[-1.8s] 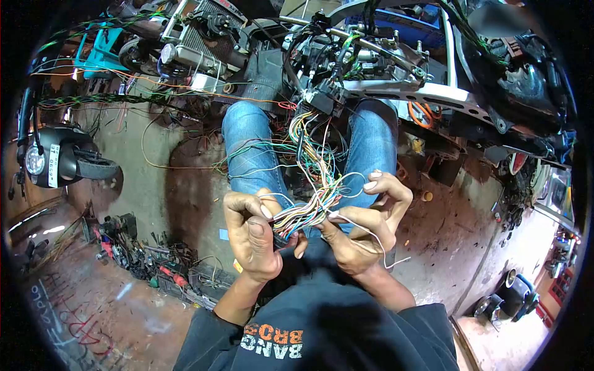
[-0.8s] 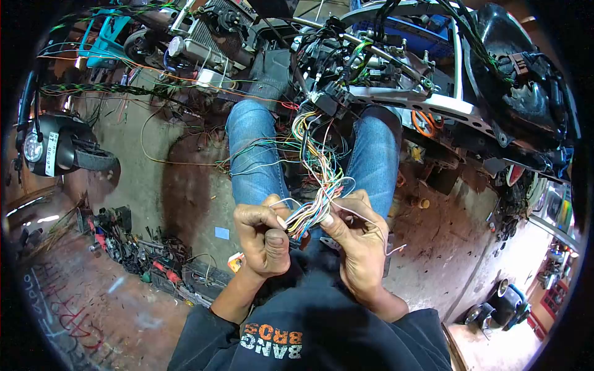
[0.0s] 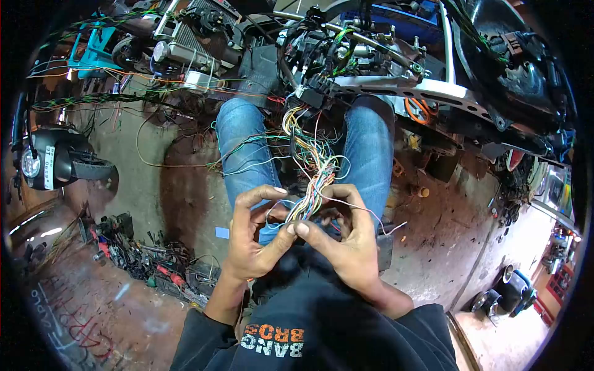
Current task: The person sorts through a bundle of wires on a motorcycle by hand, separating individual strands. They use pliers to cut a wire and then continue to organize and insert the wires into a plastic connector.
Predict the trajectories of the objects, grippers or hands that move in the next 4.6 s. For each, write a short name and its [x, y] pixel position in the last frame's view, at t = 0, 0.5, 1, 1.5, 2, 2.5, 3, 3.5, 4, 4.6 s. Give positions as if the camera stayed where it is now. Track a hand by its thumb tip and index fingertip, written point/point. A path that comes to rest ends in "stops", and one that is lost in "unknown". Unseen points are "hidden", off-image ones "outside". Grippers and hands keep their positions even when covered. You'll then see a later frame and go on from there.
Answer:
left hand: [295, 225]/[269, 189] [289, 221]/[256, 202] [284, 218]/[248, 201] [287, 224]/[249, 209] [289, 229]/[252, 215] [282, 227]/[246, 215] [280, 230]/[247, 216] [281, 227]/[253, 203] [298, 229]/[269, 194] [296, 227]/[258, 212]
right hand: [300, 225]/[316, 199] [305, 218]/[319, 197] [310, 225]/[322, 201] [317, 226]/[326, 204] [320, 228]/[330, 207] [319, 229]/[329, 211] [316, 231]/[324, 215] [307, 228]/[316, 216] [311, 223]/[322, 205] [315, 220]/[325, 199]

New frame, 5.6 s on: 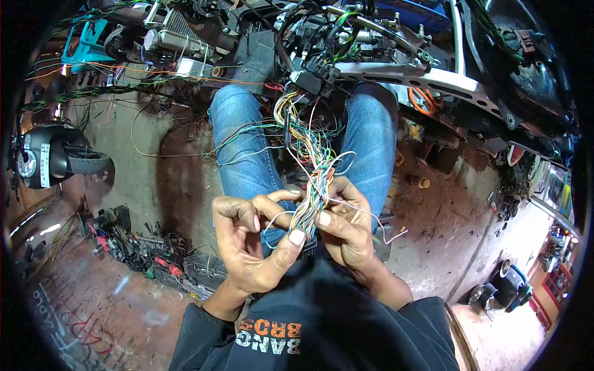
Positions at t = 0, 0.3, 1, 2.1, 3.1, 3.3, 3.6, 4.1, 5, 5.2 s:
multicolored wire harness with black connector: [316, 187] [313, 177] [311, 168] [314, 157] [259, 129] [256, 128] [256, 130] [278, 144] [349, 147] [352, 146]
left hand: [306, 233]/[250, 219] [295, 217]/[255, 206] [281, 201]/[282, 194] [292, 198]/[290, 190] [215, 163]/[229, 157] [209, 167]/[222, 158] [218, 170]/[223, 159] [248, 179]/[246, 177] [363, 221]/[371, 201] [365, 223]/[381, 206]
right hand: [321, 216]/[324, 189] [310, 206]/[326, 180] [306, 197]/[314, 179] [306, 197]/[311, 180] [300, 193]/[292, 168] [318, 178]/[312, 157] [303, 177]/[298, 156] [310, 189]/[302, 174] [379, 191]/[371, 189] [387, 185]/[377, 181]

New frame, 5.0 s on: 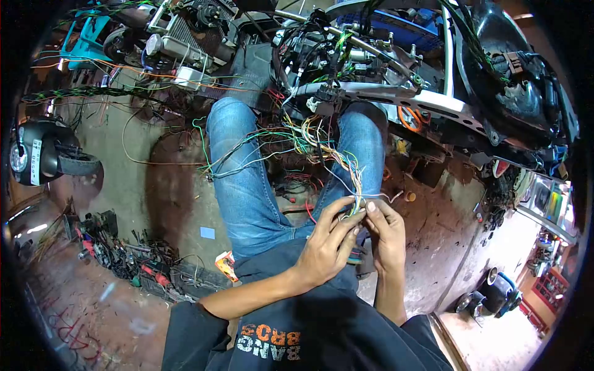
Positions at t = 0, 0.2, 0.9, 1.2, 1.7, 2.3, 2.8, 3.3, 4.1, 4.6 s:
multicolored wire harness with black connector: [342, 162] [345, 162] [361, 160] [357, 161] [353, 158] [343, 154] [340, 153] [341, 152] [337, 183] [330, 191]
left hand: [355, 232]/[362, 213] [356, 234]/[371, 218] [381, 232]/[392, 218] [379, 237]/[391, 222] [375, 203]/[373, 202] [372, 182]/[365, 186] [373, 178]/[373, 184] [373, 175]/[370, 180] [315, 174]/[343, 219] [290, 181]/[335, 223]
right hand: [370, 204]/[361, 202] [377, 198]/[368, 195] [410, 205]/[404, 201] [402, 195]/[394, 196] [391, 202]/[384, 200] [382, 204]/[372, 212] [391, 206]/[373, 216] [393, 222]/[380, 232] [359, 200]/[341, 193] [353, 204]/[329, 200]

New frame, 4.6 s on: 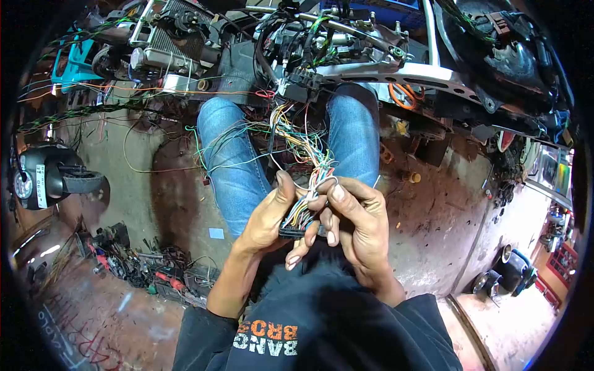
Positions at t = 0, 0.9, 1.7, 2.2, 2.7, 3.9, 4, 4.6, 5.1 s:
multicolored wire harness with black connector: [316, 176] [308, 159] [312, 160] [314, 160] [316, 161] [320, 166] [318, 166] [313, 158] [318, 160]
pliers with green and yellow handles: [333, 243] [333, 243] [332, 238] [338, 213] [334, 210] [324, 215] [325, 214] [346, 210] [388, 229]
left hand: [274, 170]/[326, 210] [292, 195]/[285, 180] [275, 175]/[299, 186] [284, 179]/[305, 185] [294, 183]/[306, 195] [284, 176]/[298, 193] [278, 178]/[294, 189] [284, 174]/[288, 192] [309, 203]/[311, 206]
right hand: [338, 188]/[315, 186] [323, 197]/[317, 176] [329, 257]/[340, 228] [347, 229]/[339, 185] [345, 226]/[337, 184] [310, 235]/[308, 230] [309, 235]/[308, 229] [335, 204]/[344, 191] [388, 242]/[387, 223]

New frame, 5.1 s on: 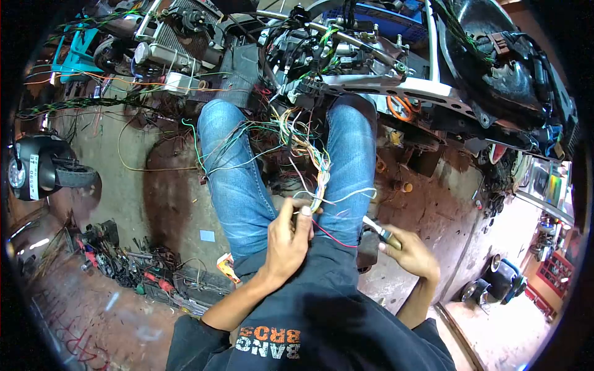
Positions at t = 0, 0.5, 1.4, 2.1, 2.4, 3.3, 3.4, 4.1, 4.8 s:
multicolored wire harness with black connector: [318, 167] [326, 166] [318, 171] [313, 170] [315, 171] [303, 179] [303, 181] [304, 179] [301, 176]
pliers with green and yellow handles: [384, 235] [364, 261] stops
left hand: [308, 208]/[309, 212] [327, 211]/[320, 208] [296, 199]/[301, 198] [297, 200]/[297, 198] [302, 207]/[299, 202] [264, 189]/[276, 200] [253, 184]/[265, 196] [267, 186]/[267, 200] [281, 205]/[274, 202]
right hand: [382, 249]/[381, 230] [380, 230]/[381, 213] [332, 222]/[325, 216] [322, 214]/[321, 210] [311, 211]/[317, 210] [307, 205]/[316, 196] [311, 214]/[326, 206] [355, 161]/[352, 164] [311, 204]/[314, 190]

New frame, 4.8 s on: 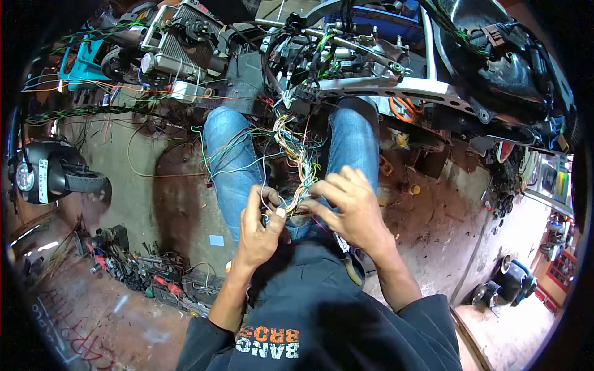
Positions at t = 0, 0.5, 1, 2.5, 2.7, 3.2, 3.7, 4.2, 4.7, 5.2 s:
multicolored wire harness with black connector: [302, 178] [302, 180] [287, 178] [323, 165] [331, 158] [342, 152] [351, 146] [354, 143] [349, 145] [342, 145]
long white wire strand: hidden hidden hidden [246, 162] [246, 162] [240, 162] [220, 173] [170, 125] hidden hidden
left hand: [283, 206]/[277, 204] [276, 212]/[272, 212] [239, 187]/[250, 203] [340, 236]/[351, 209] [331, 233]/[359, 207] [292, 167]/[287, 148] [143, 185]/[151, 196] [126, 193]/[136, 202] [141, 201]/[130, 207] [247, 178]/[245, 157]
right hand: [312, 205]/[315, 192] [399, 146]/[393, 162] [364, 185]/[347, 194] [307, 183]/[296, 178] [331, 179]/[321, 182] [378, 169]/[356, 179] [411, 146]/[390, 146] [402, 142]/[389, 140] [401, 140]/[390, 141] [405, 146]/[387, 149]

